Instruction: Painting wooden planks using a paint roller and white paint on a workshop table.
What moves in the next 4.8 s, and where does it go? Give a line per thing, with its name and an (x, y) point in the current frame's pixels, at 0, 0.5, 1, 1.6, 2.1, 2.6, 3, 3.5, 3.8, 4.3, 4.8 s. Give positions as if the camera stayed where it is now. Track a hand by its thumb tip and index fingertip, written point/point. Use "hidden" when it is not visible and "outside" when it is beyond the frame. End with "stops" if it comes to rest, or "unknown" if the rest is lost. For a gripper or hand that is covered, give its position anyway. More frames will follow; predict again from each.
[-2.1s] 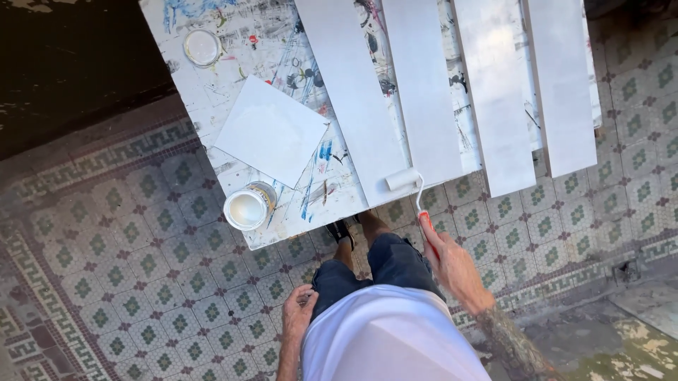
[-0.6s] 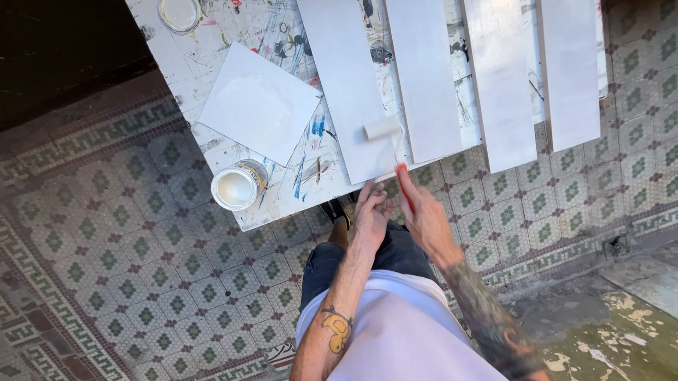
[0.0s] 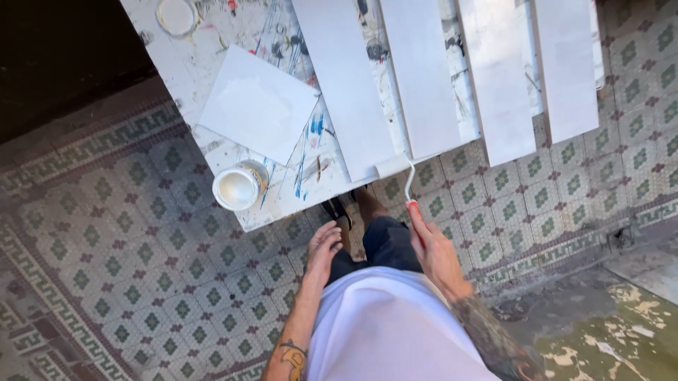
small paint roller with red handle: (408, 187) (402, 178) (407, 189) outside outside (406, 188) (373, 133) outside (318, 1) (384, 194) (346, 118)
left hand: (340, 236)/(335, 224) (318, 253)/(314, 244) (315, 258)/(311, 247) (315, 257)/(311, 249) (313, 269)/(309, 262) (303, 259)/(300, 251) (304, 265)/(301, 258) (313, 282)/(307, 276) (311, 280)/(306, 274) (291, 269)/(289, 262) (295, 274)/(290, 267)
right hand: (414, 233)/(409, 205) (409, 221)/(405, 194) (412, 237)/(410, 210) (364, 54)/(360, 16) (360, 19)/outside (413, 236)/(412, 204) (382, 179)/(379, 147) outside (332, 54)/(326, 11) (390, 247)/(389, 216) (355, 168)/(353, 133)

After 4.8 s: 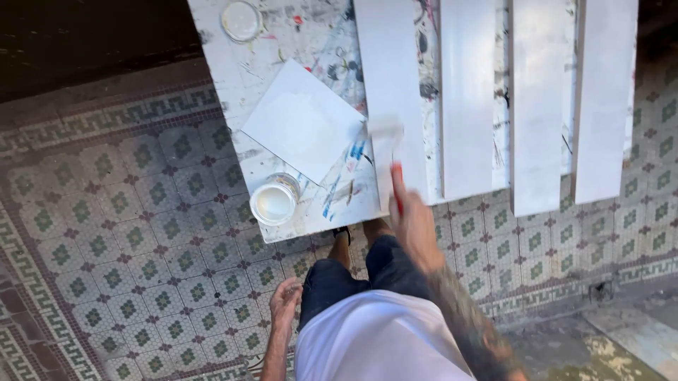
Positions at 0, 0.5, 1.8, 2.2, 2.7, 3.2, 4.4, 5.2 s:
small paint roller with red handle: (393, 150) outside (420, 112) outside (426, 147) (446, 264) (326, 163) (324, 172)
left hand: (301, 288)/(296, 279) (303, 306)/(298, 300) (294, 287)/(290, 278) (302, 299)/(297, 293) (300, 282)/(297, 272) (294, 283)/(291, 270) (310, 271)/(311, 263) (309, 277)/(313, 271)
right hand: (393, 199)/(397, 166) outside (419, 160)/(424, 127) outside (427, 191)/(432, 158) (446, 310)/(449, 280) (327, 207)/(329, 181) (333, 236)/(328, 209)

